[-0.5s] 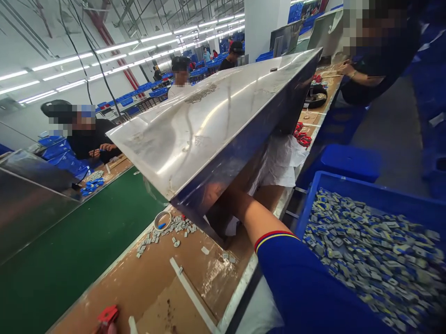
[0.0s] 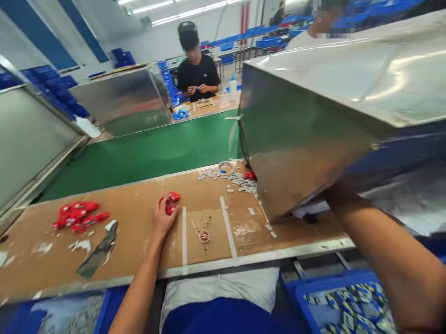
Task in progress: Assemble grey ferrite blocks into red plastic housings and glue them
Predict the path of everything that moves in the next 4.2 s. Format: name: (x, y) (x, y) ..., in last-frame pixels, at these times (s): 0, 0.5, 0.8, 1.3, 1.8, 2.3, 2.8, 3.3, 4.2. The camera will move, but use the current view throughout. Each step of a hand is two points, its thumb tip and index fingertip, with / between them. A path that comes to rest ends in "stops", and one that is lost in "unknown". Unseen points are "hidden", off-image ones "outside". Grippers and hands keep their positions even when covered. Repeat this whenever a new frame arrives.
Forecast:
red plastic housing: (170, 208) (162, 222) (167, 244) (194, 252) (194, 254) (195, 255) (196, 255) (194, 254) (191, 253)
thin wooden glue stick: hidden hidden (202, 240) (206, 236) (209, 236) (194, 249) (196, 250) (205, 239) (208, 238)
small grey ferrite block: hidden hidden (251, 212) (251, 212) (251, 212) (251, 212) (251, 212) (251, 212) (241, 213)
left hand: (175, 205)/(169, 197) (164, 225)/(165, 217) (170, 248)/(172, 238) (194, 260)/(196, 249) (195, 258)/(196, 250) (195, 259)/(197, 251) (194, 259)/(196, 251) (192, 256)/(195, 248) (190, 256)/(193, 239)

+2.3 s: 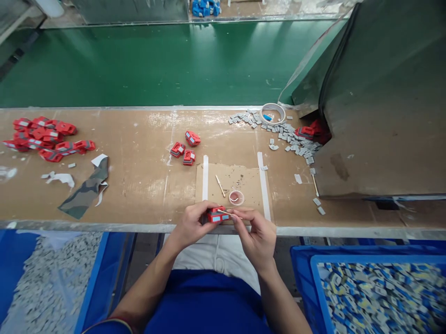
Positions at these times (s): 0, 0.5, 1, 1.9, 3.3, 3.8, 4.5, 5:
red plastic housing: (218, 216) (220, 216) (218, 214) (215, 214) (216, 224) (216, 228) (218, 235) (214, 239)
thin wooden glue stick: (227, 213) (228, 213) (240, 202) stops
small grey ferrite block: (298, 178) (298, 178) (298, 178) (282, 177) (222, 218) hidden hidden hidden
left hand: (218, 220)/(221, 211) (217, 220)/(222, 211) (215, 217)/(221, 209) (214, 216)/(220, 198) (215, 223)/(219, 213) unknown
right hand: (234, 215)/(232, 219) (236, 215)/(235, 218) (248, 198)/(247, 187) (284, 175)/(278, 177) (223, 219)/(222, 225) (209, 226)/(216, 222) (222, 236)/(227, 243) (223, 243)/(230, 251)

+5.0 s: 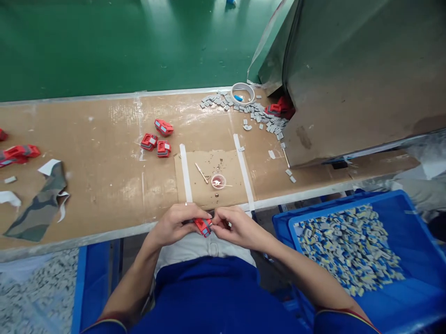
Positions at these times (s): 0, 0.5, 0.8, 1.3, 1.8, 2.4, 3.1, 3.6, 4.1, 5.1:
red plastic housing: (203, 226) (208, 223) (206, 224) (204, 223) (205, 226) (213, 217) (214, 213) (270, 229) (314, 201) (379, 159)
red plastic housing: (148, 142) (148, 142) (148, 142) (148, 142) (148, 142) (148, 142) (148, 142) (148, 142) (148, 142) (184, 183)
left hand: (205, 228)/(212, 220) (205, 232)/(210, 215) (206, 230)/(210, 210) (207, 229)/(213, 209) (207, 232)/(214, 216) (207, 222)/(211, 221) (210, 222)/(214, 203) (193, 215)/(201, 196) (152, 154)/(147, 133) (183, 182)/(182, 178)
right hand: (211, 228)/(219, 233) (211, 228)/(211, 211) (211, 225)/(211, 214) (213, 223)/(211, 222) (212, 227)/(212, 225) (214, 222)/(210, 208) (220, 218)/(218, 210) (257, 224)/(252, 228) (382, 153)/(379, 154) (260, 193)/(258, 189)

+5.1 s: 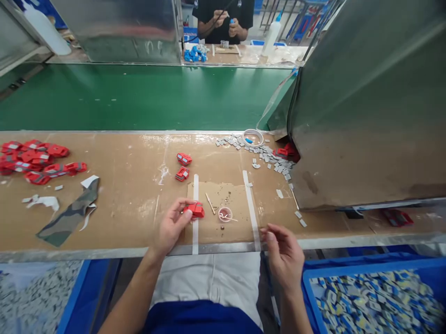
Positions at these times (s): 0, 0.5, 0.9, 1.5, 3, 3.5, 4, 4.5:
red plastic housing: (194, 211) (182, 223) (184, 223) (203, 230) (198, 225) stops
left hand: (193, 209)/(193, 205) (184, 225)/(186, 221) (187, 221)/(193, 216) (205, 232)/(208, 224) (200, 227)/(203, 216) (201, 229)/(202, 221) (201, 230)/(203, 221) (199, 230)/(203, 213)
right hand: (266, 232)/(265, 227) (230, 222)/(222, 219) (232, 213)/(225, 212) (240, 225)/(239, 229) (253, 202)/(256, 189) (286, 177)/(282, 176) (285, 180)/(280, 179) (277, 183)/(272, 182)

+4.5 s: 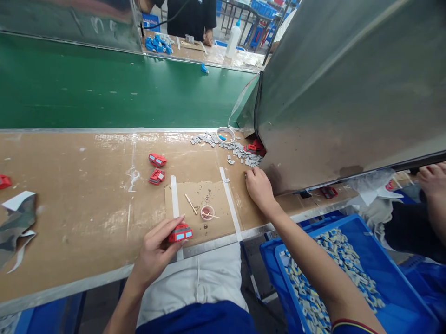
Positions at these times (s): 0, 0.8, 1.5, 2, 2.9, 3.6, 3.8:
red plastic housing: (180, 233) (180, 248) (185, 244) (189, 253) (192, 238) stops
small grey ferrite block: (246, 173) (191, 245) hidden hidden hidden hidden hidden
left hand: (182, 235)/(185, 216) (185, 251)/(188, 236) (188, 251)/(189, 238) (189, 257)/(197, 250) (183, 248)/(185, 245) (185, 251)/(187, 237) (185, 253)/(189, 231)
right hand: (250, 176)/(245, 177) (191, 246)/(190, 248) (195, 246)/(185, 249) (188, 257)/(199, 263) (190, 248)/(187, 235) (190, 249)/(192, 237) (193, 249)/(195, 235)

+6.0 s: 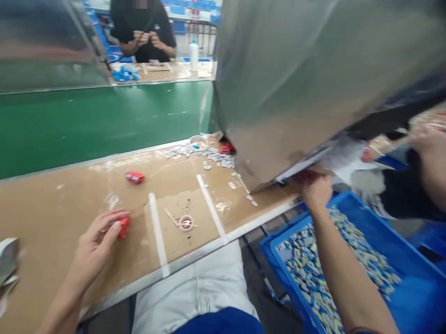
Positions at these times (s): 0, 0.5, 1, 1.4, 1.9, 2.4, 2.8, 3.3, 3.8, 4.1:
red plastic housing: (122, 225) (146, 243) (146, 254) (163, 248) (166, 250) (165, 250) (163, 249) (164, 248) (165, 263) (162, 263)
thin wooden glue stick: (190, 225) (190, 225) (189, 223) (192, 220) (172, 242) (172, 243) (189, 224) stops
left hand: (124, 220)/(130, 217) (158, 244)/(152, 232) (162, 251)/(152, 249) (173, 251)/(171, 242) (175, 251)/(172, 245) (173, 251)/(174, 245) (172, 249)/(172, 244) (172, 249)/(174, 244) (172, 262)/(174, 250) (173, 262)/(175, 252)

